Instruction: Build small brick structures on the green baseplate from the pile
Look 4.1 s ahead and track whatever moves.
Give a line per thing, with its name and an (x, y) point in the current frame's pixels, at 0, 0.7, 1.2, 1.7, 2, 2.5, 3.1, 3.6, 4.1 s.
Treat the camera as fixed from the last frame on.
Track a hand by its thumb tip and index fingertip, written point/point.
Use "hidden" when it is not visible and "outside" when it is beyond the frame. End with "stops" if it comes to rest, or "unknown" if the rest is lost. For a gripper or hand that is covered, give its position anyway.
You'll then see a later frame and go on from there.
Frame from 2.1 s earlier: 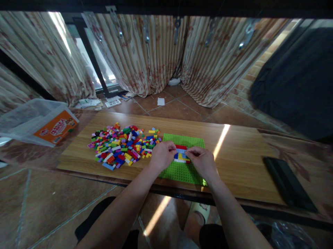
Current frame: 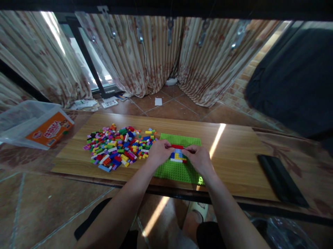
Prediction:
long light blue brick: (176, 151) (177, 151) (177, 151) (177, 151) (176, 151) (177, 151) (180, 143) (181, 145) (177, 152)
left hand: (173, 149)/(171, 149) (176, 150)/(171, 149) (176, 149)/(171, 148) (168, 146)/(171, 150) (171, 149)/(172, 151) (171, 149)/(172, 150) (176, 139)/(182, 139) (178, 145)/(184, 143) (171, 152)/(174, 153)
right hand: (182, 149)/(183, 151) (182, 150)/(182, 152) (187, 147)/(186, 151) (182, 152)/(182, 151) (182, 153)/(180, 154) (183, 152)/(181, 153) (184, 147)/(184, 147) (187, 146)/(185, 145) (184, 154)/(180, 154)

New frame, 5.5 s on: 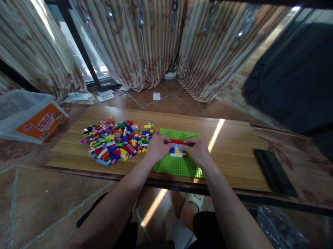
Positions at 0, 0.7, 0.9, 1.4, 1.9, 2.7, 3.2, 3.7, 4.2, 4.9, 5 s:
long white brick: hidden hidden hidden hidden hidden (90, 144) (161, 143) (177, 149) stops
left hand: (172, 145)/(171, 145) (172, 145)/(171, 145) (171, 142)/(171, 145) (154, 128)/(156, 132) (87, 142)/(91, 142) (88, 148)/(82, 154) (156, 146)/(156, 149) (171, 149)/(171, 151) (170, 148)/(171, 148) stops
right hand: (179, 145)/(182, 145) (180, 145)/(183, 146) (192, 138)/(190, 143) (179, 143)/(178, 144) (172, 143)/(173, 143) (173, 142)/(173, 142) (189, 137)/(187, 138) (185, 143)/(183, 144) (181, 147)/(182, 147) stops

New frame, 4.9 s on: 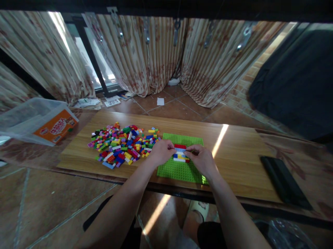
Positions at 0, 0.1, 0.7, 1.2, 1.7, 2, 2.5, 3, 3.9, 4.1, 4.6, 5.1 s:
long white brick: (133, 154) (133, 154) (133, 154) (133, 154) (133, 154) (133, 154) (139, 150) (156, 143) (186, 144) (185, 147) (177, 154) (178, 154)
left hand: (175, 151)/(174, 151) (174, 151)/(174, 151) (173, 147)/(173, 151) (162, 134)/(163, 138) (106, 119)/(109, 124) (106, 119)/(109, 124) (118, 125)/(119, 128) (154, 143)/(156, 142) (139, 144)/(143, 142) (147, 140)/(151, 140) (173, 154)/(175, 154) (174, 153)/(175, 152)
right hand: (185, 152)/(185, 151) (185, 152)/(185, 151) (191, 145)/(191, 148) (185, 144)/(184, 147) (145, 160)/(142, 162) (140, 159)/(139, 159) (144, 153)/(144, 154) (162, 149)/(161, 149) (189, 146)/(187, 148) (189, 146)/(187, 149) (181, 152)/(180, 154) (182, 152)/(183, 153)

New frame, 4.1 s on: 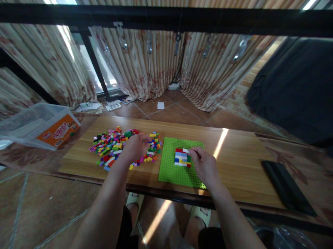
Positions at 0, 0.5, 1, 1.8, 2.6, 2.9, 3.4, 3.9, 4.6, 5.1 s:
long white brick: (186, 151) (179, 158) stops
left hand: (149, 145)/(152, 144) (175, 158)/(176, 158) (175, 157)/(176, 157) (176, 157)/(176, 157) (171, 156)/(175, 162) (176, 156)/(175, 162) (177, 157)/(175, 162) (164, 142)/(165, 147) (123, 124)/(126, 130) (120, 126)/(122, 131)
right hand: (190, 150)/(188, 153) (182, 156)/(181, 158) (183, 156)/(184, 158) (183, 156)/(185, 159) (182, 156)/(184, 160) (182, 155)/(185, 159) (182, 156)/(185, 160) (196, 146)/(195, 152) (151, 164)/(147, 165) (140, 158)/(137, 154)

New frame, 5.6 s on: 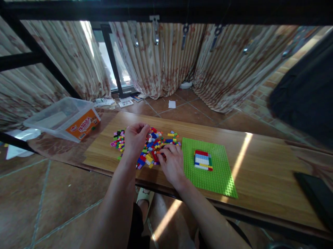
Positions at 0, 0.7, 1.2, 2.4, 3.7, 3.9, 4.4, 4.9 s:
small orange brick: hidden (215, 150) (213, 153) (208, 153) stops
left hand: (150, 126)/(150, 130) (193, 152)/(195, 153) (197, 155)/(197, 151) (198, 157)/(199, 152) (158, 146)/(164, 143) (158, 147)/(163, 145) (167, 142)/(171, 143) (156, 143)/(161, 141)
right hand: (159, 153)/(158, 153) (218, 149)/(214, 147) (217, 153)/(213, 152) (211, 151)/(207, 154) stops

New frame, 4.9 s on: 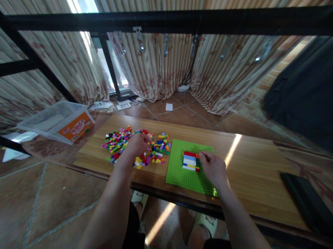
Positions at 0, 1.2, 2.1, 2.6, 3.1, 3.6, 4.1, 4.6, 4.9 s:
small yellow brick: hidden hidden (145, 138) (181, 150) (186, 149) (185, 152) stops
left hand: (146, 145)/(151, 143) (128, 146)/(124, 148) (144, 143)/(146, 143) (179, 149)/(180, 155) (187, 152)/(182, 157) (189, 158)/(182, 163) (187, 161)/(180, 165) stops
right hand: (201, 153)/(198, 155) (200, 156)/(199, 157) (206, 150)/(204, 149) (182, 158)/(183, 150) (183, 157)/(184, 155) (189, 152)/(185, 153) stops

